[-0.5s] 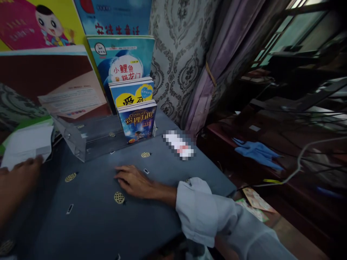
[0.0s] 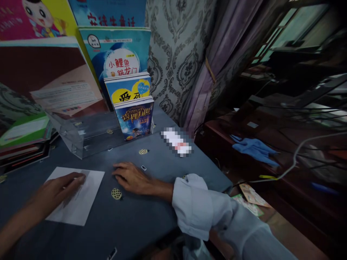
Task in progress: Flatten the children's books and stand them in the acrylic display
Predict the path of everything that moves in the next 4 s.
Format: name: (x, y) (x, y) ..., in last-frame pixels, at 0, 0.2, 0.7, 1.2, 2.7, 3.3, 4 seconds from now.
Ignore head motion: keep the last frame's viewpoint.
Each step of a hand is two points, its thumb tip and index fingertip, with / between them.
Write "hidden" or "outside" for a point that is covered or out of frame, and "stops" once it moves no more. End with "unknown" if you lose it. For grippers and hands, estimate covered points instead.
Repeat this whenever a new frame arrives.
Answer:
thin white booklet with gray stripe: hidden hidden (95, 186) (132, 171) (128, 171) stops
right hand: (116, 177)/(111, 175) (116, 178)/(111, 175) (117, 181)/(110, 180) (119, 179)/(112, 177) (139, 162)/(137, 152) stops

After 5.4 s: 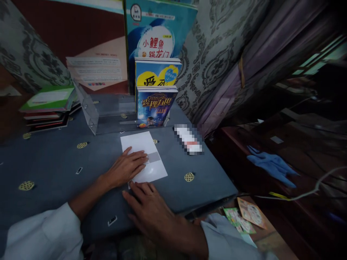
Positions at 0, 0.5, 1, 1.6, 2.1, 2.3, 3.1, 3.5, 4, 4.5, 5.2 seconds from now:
thin white booklet with gray stripe: (143, 156) (142, 157) (142, 157) (142, 155) (139, 156) (139, 157) (137, 153) (136, 149) (126, 135) (118, 134) (115, 131)
left hand: (143, 164)/(150, 160) (142, 163)/(146, 161) (142, 162)/(148, 157) (156, 190)/(163, 172) (140, 167)/(140, 152) (137, 159)/(131, 145) (133, 147)/(132, 140) (127, 142)/(128, 133) (112, 135)/(115, 130) (103, 134)/(106, 132) (99, 134)/(102, 134)
right hand: (128, 215)/(123, 194) (133, 147)/(127, 141) (146, 144)/(141, 136) (151, 148)/(145, 141) (147, 154)/(145, 143) (142, 161)/(144, 147) (143, 162)/(147, 141) (153, 143)/(150, 137) (145, 131)/(142, 131) (137, 129)/(134, 131) (133, 128)/(131, 130)

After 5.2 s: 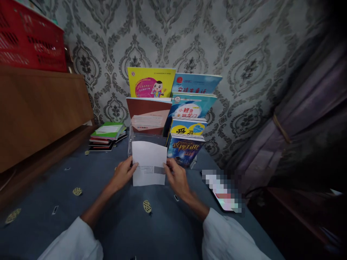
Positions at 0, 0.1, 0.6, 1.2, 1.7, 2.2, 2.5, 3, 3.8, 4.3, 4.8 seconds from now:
thin white booklet with gray stripe: (149, 163) (149, 161) (150, 111) (149, 116) (149, 122) (148, 122) (148, 121) (147, 119) (149, 119) stops
left hand: (138, 163)/(138, 163) (137, 161)/(137, 162) (132, 111)/(132, 112) (134, 117)/(134, 118) (134, 122)/(133, 122) (133, 120)/(129, 114) (132, 115)/(133, 115) (132, 111)/(132, 115) (133, 110)/(133, 116) (123, 126)/(124, 122) (117, 142)/(114, 133)
right hand: (164, 164)/(162, 165) (164, 162)/(162, 164) (168, 112)/(166, 116) (163, 115)/(160, 114) (165, 122)/(164, 109) (165, 124)/(166, 109) (165, 124)/(165, 109) (165, 121)/(160, 111) (168, 118)/(162, 109) (168, 131)/(163, 122) (162, 188)/(155, 185)

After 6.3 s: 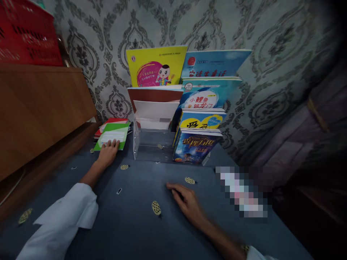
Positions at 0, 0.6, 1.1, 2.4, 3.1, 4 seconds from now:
green book with white text panel: (113, 136) (111, 172) (111, 175) (170, 200) (179, 204) (182, 203)
left hand: (112, 149)/(118, 141) (111, 191)/(118, 180) (111, 165)/(110, 157) (158, 185)/(154, 172) (165, 183)/(166, 172) (165, 181)/(164, 170)
right hand: (171, 190)/(163, 187) (172, 190)/(163, 188) (172, 191)/(163, 188) (174, 193)/(165, 187) (174, 186)/(175, 173) (180, 182)/(181, 171)

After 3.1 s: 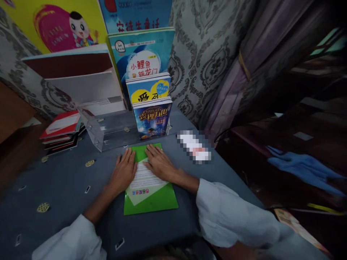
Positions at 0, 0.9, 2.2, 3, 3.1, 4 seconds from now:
left hand: (135, 163)/(135, 152) (135, 161)/(133, 151) (155, 152)/(157, 146) (159, 152)/(160, 144) stops
right hand: (144, 162)/(144, 150) (149, 157)/(149, 146) (156, 144)/(153, 136) (160, 142)/(156, 136) stops

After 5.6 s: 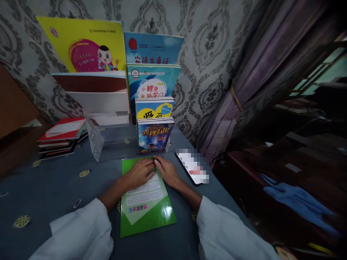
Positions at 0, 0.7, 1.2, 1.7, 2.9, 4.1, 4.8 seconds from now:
left hand: (155, 172)/(158, 166) (154, 175)/(158, 166) (157, 181)/(160, 169) (160, 191)/(162, 181) (161, 199)/(165, 192) (162, 210)/(165, 202) (168, 239)/(169, 205)
right hand: (155, 160)/(150, 158) (154, 159)/(150, 160) (153, 160)/(150, 161) (152, 163)/(149, 161) (156, 174)/(151, 171) (159, 186)/(153, 185) (160, 183)/(158, 190)

